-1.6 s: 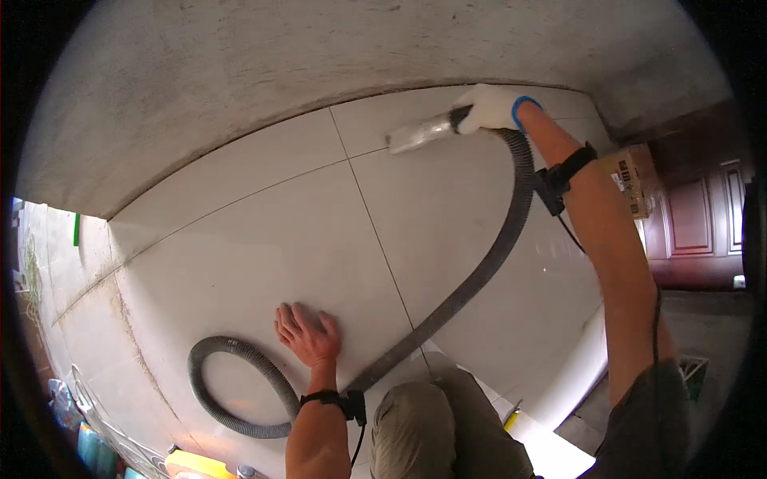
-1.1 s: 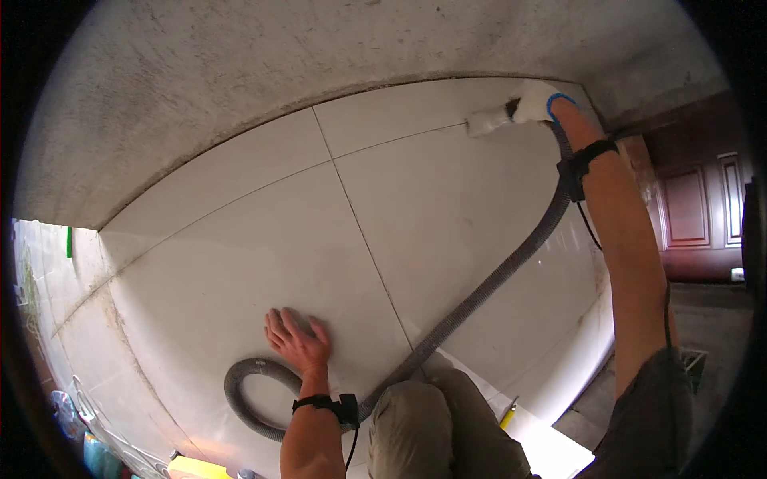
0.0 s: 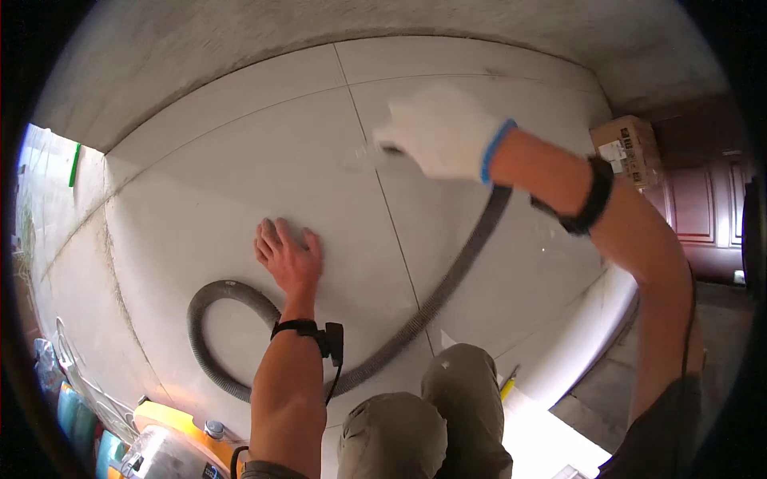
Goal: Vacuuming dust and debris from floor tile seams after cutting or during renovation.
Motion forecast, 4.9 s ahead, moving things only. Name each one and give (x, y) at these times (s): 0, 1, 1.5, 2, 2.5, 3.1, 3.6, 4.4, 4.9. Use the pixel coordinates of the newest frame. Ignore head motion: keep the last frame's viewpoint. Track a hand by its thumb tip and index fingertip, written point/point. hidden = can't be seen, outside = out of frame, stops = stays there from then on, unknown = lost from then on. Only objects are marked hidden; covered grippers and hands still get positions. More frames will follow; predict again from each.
black vacuum hose with taped nozzle: (393, 147) (443, 373) (405, 362) (173, 278) (372, 397) (408, 427) (373, 437) (384, 435) (421, 406)
yellow utility knife: (508, 386) (508, 386) (508, 386) (490, 368) (458, 369) (471, 407) (448, 392) (457, 409) (488, 385)
left hand: (300, 234)/(273, 221) (297, 238)/(274, 221) (404, 335)/(394, 317) (256, 269)/(253, 236) (396, 386)/(417, 367) (423, 419)/(437, 406) (393, 416)/(408, 404) (402, 419)/(417, 407) (436, 402)/(454, 387)
right hand: (404, 153)/(403, 148) (456, 389)/(456, 380) (455, 418)/(450, 388) (488, 383)/(502, 374) (462, 395)/(453, 385) (475, 418)/(475, 407) (457, 413)/(458, 394) (459, 423)/(463, 408) (484, 400)/(496, 381)

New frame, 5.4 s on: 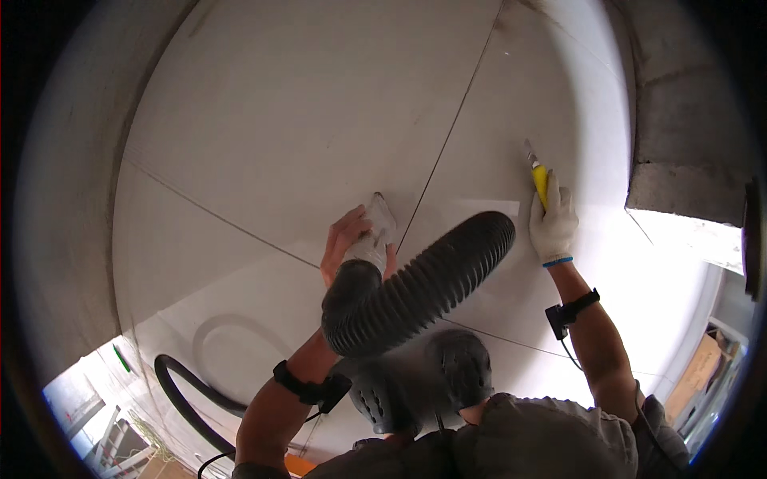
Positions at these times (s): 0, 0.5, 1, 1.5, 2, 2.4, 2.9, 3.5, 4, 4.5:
black vacuum hose with taped nozzle: (357, 279) (322, 224) (304, 227) hidden (179, 449) hidden hidden hidden (118, 179) (99, 230)
left hand: (386, 246)/(372, 222) (379, 216)/(375, 186) (300, 255)/(282, 225) (213, 317)/(167, 317) (134, 478)/(119, 464) unknown
right hand: (539, 193)/(551, 170) (532, 196)/(547, 173) (584, 203)/(583, 176) unknown

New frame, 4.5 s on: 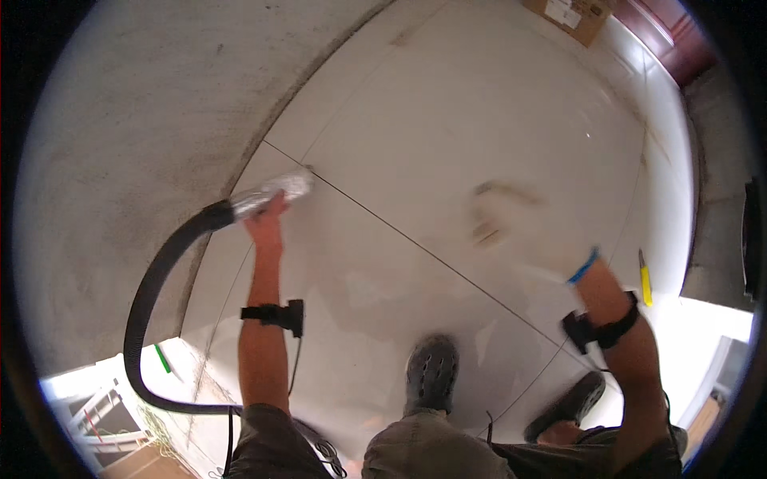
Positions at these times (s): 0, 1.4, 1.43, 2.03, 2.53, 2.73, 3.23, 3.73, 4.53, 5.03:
black vacuum hose with taped nozzle: (218, 216) (256, 232) (255, 232) (264, 230) (304, 224) (319, 217) (234, 202) (231, 191) (344, 291) (485, 368)
yellow utility knife: (645, 280) (499, 299) (496, 300) (477, 295) (456, 278) (445, 256) (398, 235) (317, 172) (508, 314) (588, 309)
left hand: (285, 193)/(273, 189) (334, 223)/(318, 211) (335, 223)/(319, 211) (344, 223)/(329, 212) (355, 225)/(342, 216) (365, 220)/(353, 210) (295, 192)/(284, 184) (287, 181)/(275, 173) (385, 273)/(384, 258) (491, 353)/(502, 331)
right hand: (488, 207)/(476, 209) (521, 322)/(517, 298) (516, 323)/(512, 299) (488, 321)/(485, 294) (472, 300)/(472, 280) (459, 270)/(454, 248) (410, 244)/(408, 226) (327, 187)/(331, 176) (527, 335)/(521, 317) (603, 326)/(601, 308)

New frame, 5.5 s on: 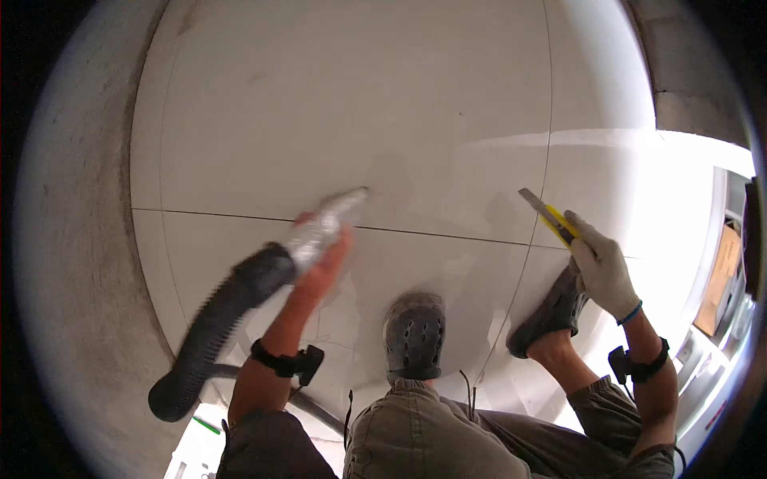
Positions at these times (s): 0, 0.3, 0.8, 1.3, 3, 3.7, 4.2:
black vacuum hose with taped nozzle: (266, 271) (242, 285) (245, 286) (245, 284) (309, 307) (510, 257) (544, 182)
yellow utility knife: (554, 220) (477, 251) (447, 257) (434, 253) (545, 257) (687, 266) (685, 289)
left hand: (348, 239)/(336, 225) (317, 229)/(302, 232) (319, 231)/(303, 225) (319, 232)/(301, 226) (373, 256)/(368, 252) (528, 267)/(527, 262) (556, 218)/(554, 201)
right hand: (578, 244)/(568, 221) (506, 280)/(495, 251) (474, 298)/(465, 258) (463, 295)/(448, 253) (568, 293)/(559, 259) (692, 297)/(693, 280) (689, 306)/(688, 284)

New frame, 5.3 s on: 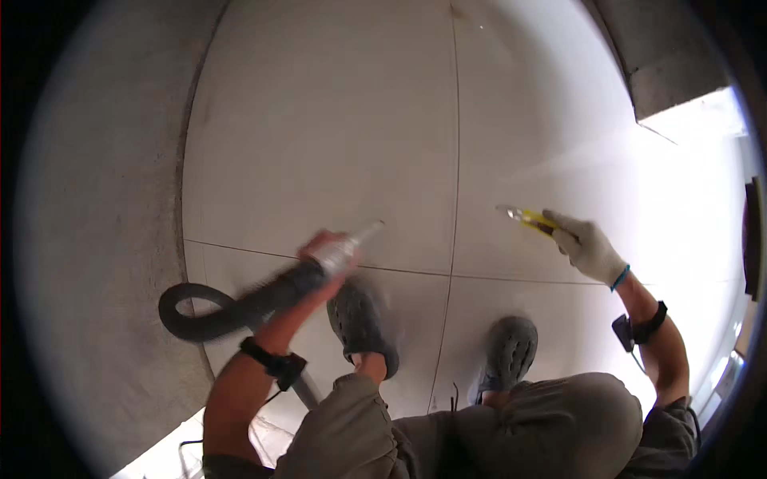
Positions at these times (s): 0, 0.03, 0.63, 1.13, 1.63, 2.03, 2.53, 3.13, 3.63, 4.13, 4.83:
black vacuum hose with taped nozzle: (307, 277) (317, 297) (431, 53) (443, 249) (464, 27) (466, 152) (483, 59) outside (444, 33) outside (460, 15)
yellow utility knife: (533, 220) (522, 210) (607, 244) (598, 242) (596, 241) (590, 233) (592, 234) (600, 277) (570, 141) (488, 21) (493, 72)
left hand: (340, 249)/(338, 240) (354, 255)/(353, 246) (444, 77)/(437, 64) (455, 221)/(466, 209) (483, 65)/(478, 54) (469, 130)/(479, 120) (482, 66)/(477, 60) (479, 12)/(479, 4) (466, 50)/(464, 37) (466, 17)/(461, 13) (477, 44)/(474, 32)
right hand: (558, 234)/(548, 217) (559, 228)/(548, 209) (615, 261)/(615, 248) (611, 259)/(610, 247) (609, 259)/(608, 245) (606, 251)/(605, 238) (605, 253)/(604, 239) (606, 294)/(609, 284) (584, 160)/(582, 146) (494, 29)/(491, 27) (504, 84)/(500, 80)

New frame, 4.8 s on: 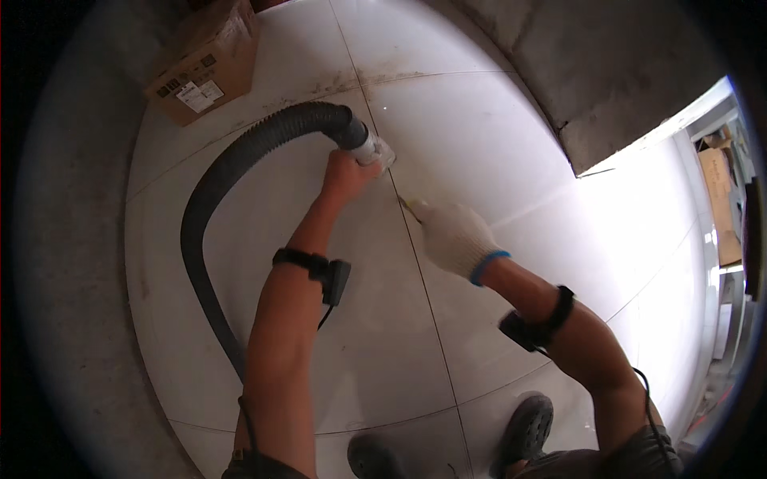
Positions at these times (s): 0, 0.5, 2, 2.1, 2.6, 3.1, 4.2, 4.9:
black vacuum hose with taped nozzle: (348, 131) (357, 147) (405, 175) (414, 246) (280, 429) (286, 445) (243, 405) (220, 412)
yellow utility knife: (412, 210) (514, 261) (596, 306) (592, 303) (585, 305) (600, 292) (525, 308) (285, 362)
left hand: (378, 165)/(371, 147) (392, 179)/(386, 164) (453, 227)/(450, 210) (461, 278)/(459, 260) (333, 391)/(319, 386) (311, 412)/(301, 409) (252, 389)/(245, 388) (242, 394)/(239, 395)
right hand: (432, 225)/(424, 216) (535, 281)/(530, 256) (604, 324)/(603, 306) (603, 322)/(600, 304) (604, 318)/(600, 296) (611, 306)/(611, 284) (541, 326)/(542, 296) (297, 367)/(290, 349)

